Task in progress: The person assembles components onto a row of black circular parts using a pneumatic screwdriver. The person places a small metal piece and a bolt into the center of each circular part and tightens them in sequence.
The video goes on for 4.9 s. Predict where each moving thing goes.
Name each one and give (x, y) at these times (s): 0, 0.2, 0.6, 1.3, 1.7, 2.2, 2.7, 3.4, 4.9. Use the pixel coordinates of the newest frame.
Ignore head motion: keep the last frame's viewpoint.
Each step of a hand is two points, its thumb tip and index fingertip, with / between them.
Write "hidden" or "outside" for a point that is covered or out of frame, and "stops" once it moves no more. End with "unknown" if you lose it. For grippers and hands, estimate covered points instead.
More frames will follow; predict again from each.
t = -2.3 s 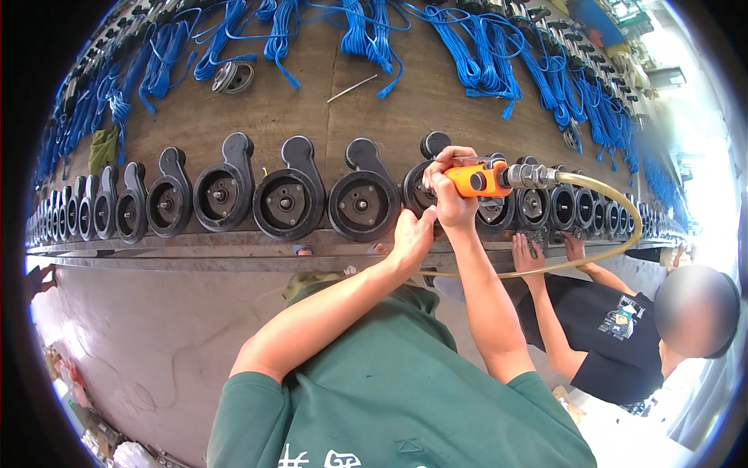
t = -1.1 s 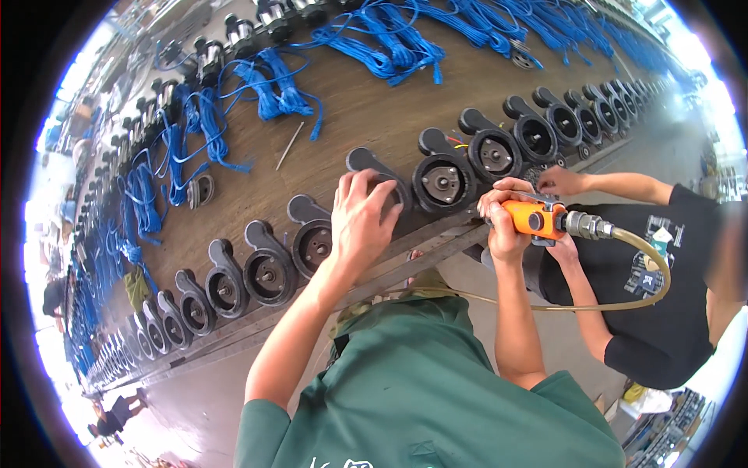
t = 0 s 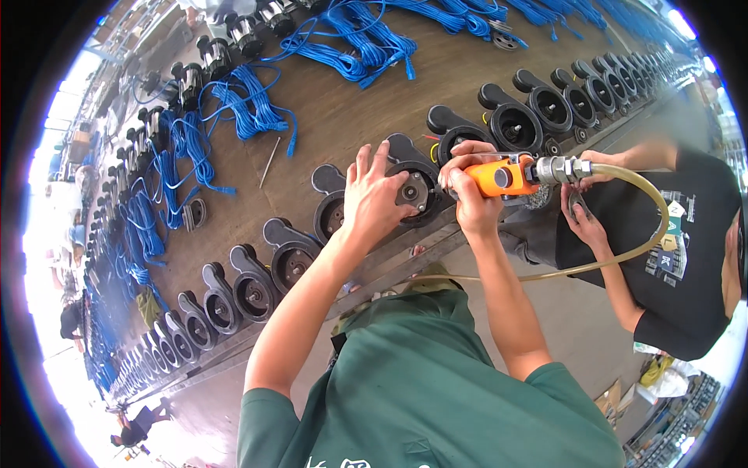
orange pneumatic screwdriver: (500, 178) (482, 171) (475, 163) (478, 145) (452, 133) (447, 133) (478, 153) (466, 179) (427, 154)
left hand: (408, 211)/(407, 175) (407, 212)/(403, 179) (406, 211)/(400, 191) (409, 210)/(403, 193) (406, 207)/(403, 190) (407, 199)/(401, 184) (408, 193)/(399, 178) (404, 194)/(401, 186) (412, 222)/(380, 172)
right hand: (454, 172)/(455, 166) (433, 171)/(439, 156) (429, 166)/(432, 149) (434, 147)/(432, 129) (409, 145)/(417, 129) (407, 144)/(410, 126) (436, 163)/(435, 146) (423, 187)/(424, 168) (390, 175)/(389, 154)

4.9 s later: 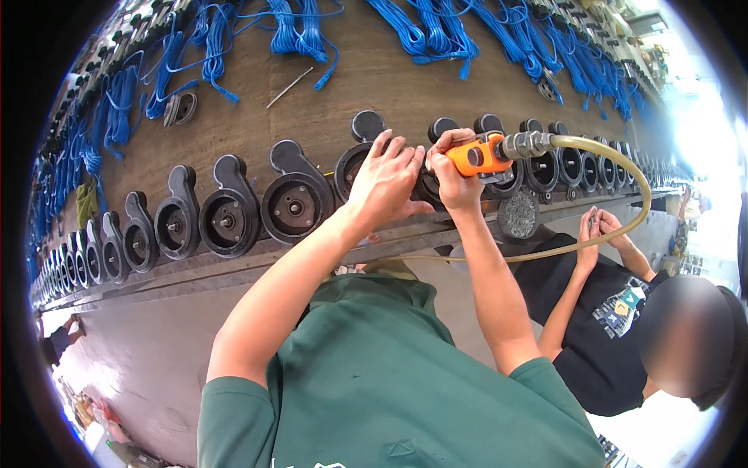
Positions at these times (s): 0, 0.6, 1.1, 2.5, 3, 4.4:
orange pneumatic screwdriver: (478, 157) (515, 158) (520, 147) (516, 219) (574, 277) (564, 148)
left hand: (425, 208)/(420, 149) (428, 204)/(424, 148) (423, 206)/(426, 174) (421, 209)/(423, 174) (485, 179)/(486, 157) (484, 182)/(479, 163)
right hand: (432, 158)/(443, 138) (468, 145)/(475, 127) (484, 136)/(487, 125) (480, 195)/(484, 183) (550, 247)/(563, 232) (535, 141)/(536, 128)

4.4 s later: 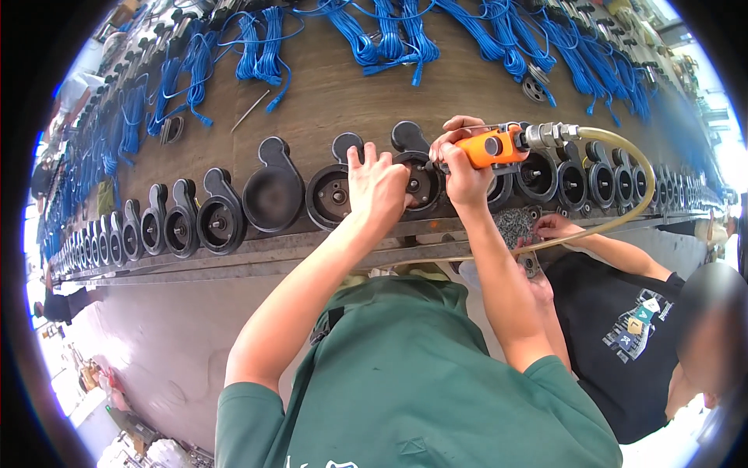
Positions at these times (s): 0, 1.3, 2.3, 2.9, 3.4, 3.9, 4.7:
orange pneumatic screwdriver: (492, 147) (468, 131) (490, 171) (481, 182) (501, 163) (481, 135) (463, 149)
left hand: (409, 199)/(402, 177) (412, 198)/(407, 177) (413, 197)/(408, 174) (411, 188)/(403, 176) (407, 210)/(384, 152) (407, 214)/(385, 158) unknown
right hand: (447, 143)/(450, 127) (424, 137)/(436, 117) (448, 173)/(449, 154) (438, 183)/(441, 168) (455, 160)/(456, 136) (439, 136)/(442, 118) (419, 153)/(416, 132)

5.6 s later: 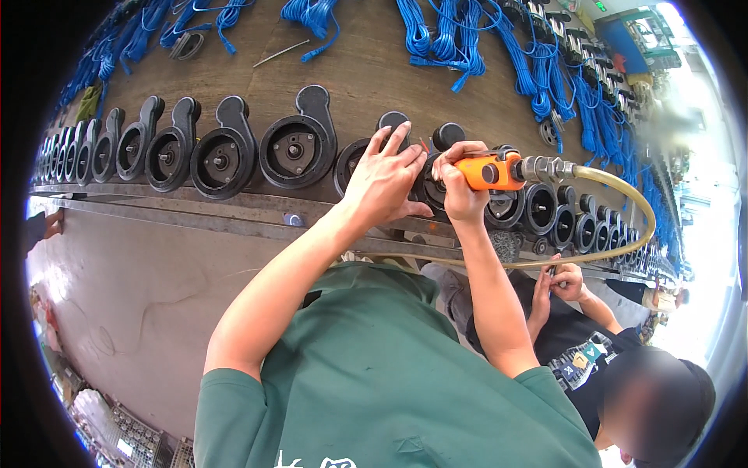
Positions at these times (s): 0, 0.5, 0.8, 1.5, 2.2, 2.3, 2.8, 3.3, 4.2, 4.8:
orange pneumatic screwdriver: (489, 172) (504, 180) (521, 210) (503, 214) (556, 294) (559, 293) (575, 262) (570, 223) (570, 203) (569, 201)
left hand: (422, 210)/(425, 153) (426, 210)/(424, 152) (425, 211)/(422, 153) (421, 210)/(421, 154) (486, 202)/(500, 186) (482, 203)/(498, 182) (492, 209)/(503, 182) (485, 211)/(497, 181) (482, 210)/(483, 189) (480, 211)/(479, 192)
right hand: (445, 164)/(451, 153) (462, 170)/(466, 147) (484, 193)/(492, 176) (464, 198)/(472, 184) (534, 264)/(551, 251) (539, 263)/(554, 252) (556, 232)/(567, 222) (546, 201)/(549, 197) (546, 183)/(552, 176) (544, 184)/(550, 173)

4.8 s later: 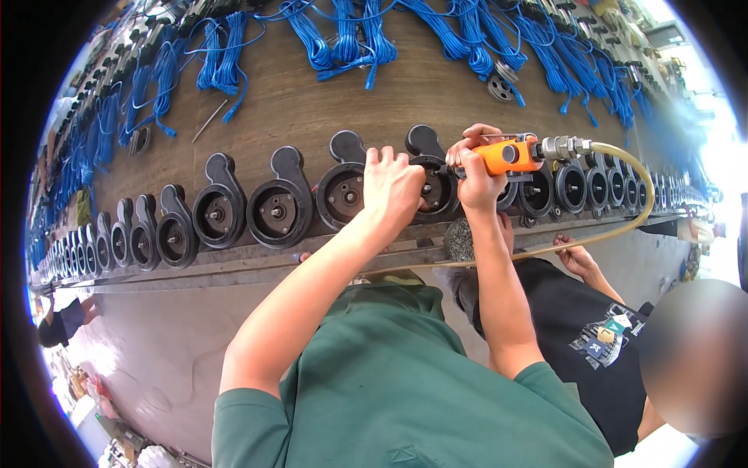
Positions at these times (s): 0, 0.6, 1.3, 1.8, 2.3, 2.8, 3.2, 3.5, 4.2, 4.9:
orange pneumatic screwdriver: (507, 156) (486, 148) (507, 199) (510, 193) (496, 200) (501, 200) (483, 178) (480, 174) (459, 169) (508, 154)
left hand: (419, 204)/(412, 184) (418, 201)/(410, 185) (418, 207)/(408, 188) (419, 204)/(409, 185) (419, 200)/(412, 182) (417, 221)/(400, 160) (417, 222)/(401, 162) (417, 220)/(402, 162) (417, 221)/(403, 162) (414, 221)/(408, 191)
right hand: (466, 149)/(469, 132) (444, 146)/(451, 128) (466, 189)/(471, 173) (466, 186)/(470, 168) (451, 193)/(459, 179) (458, 192)/(465, 174) (435, 171)/(442, 150) (432, 168)/(441, 149) (414, 173)/(422, 153) (465, 146)/(470, 130)

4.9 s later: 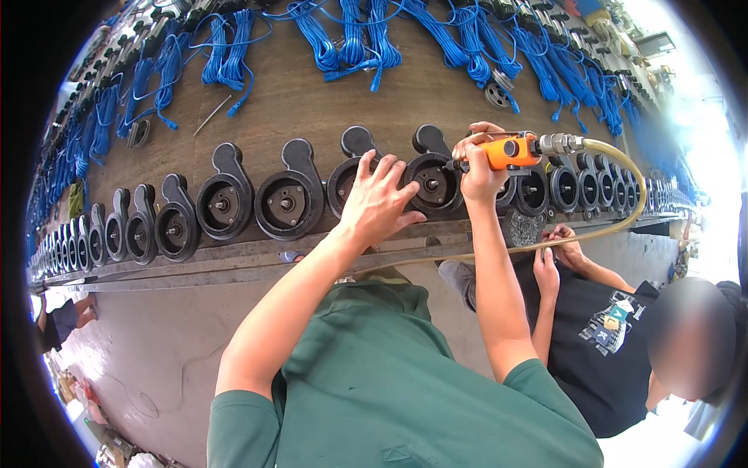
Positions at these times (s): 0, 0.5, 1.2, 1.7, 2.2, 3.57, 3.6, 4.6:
orange pneumatic screwdriver: (510, 152) (503, 157) (506, 155) (507, 148) (575, 215) (543, 188) (542, 187) (547, 170)
left hand: (419, 216)/(414, 187) (419, 215)/(415, 186) (420, 223)/(418, 191) (421, 215)/(421, 182) (425, 199)/(418, 165) (465, 198)/(467, 171) (465, 198)/(466, 171) (463, 202)/(456, 186)
right hand: (470, 144)/(475, 129) (463, 147)/(467, 133) (466, 156)/(466, 133) (465, 142)/(469, 124) (549, 195)/(552, 181) (512, 175)/(520, 163) (510, 175)/(518, 162) (517, 159)/(522, 147)

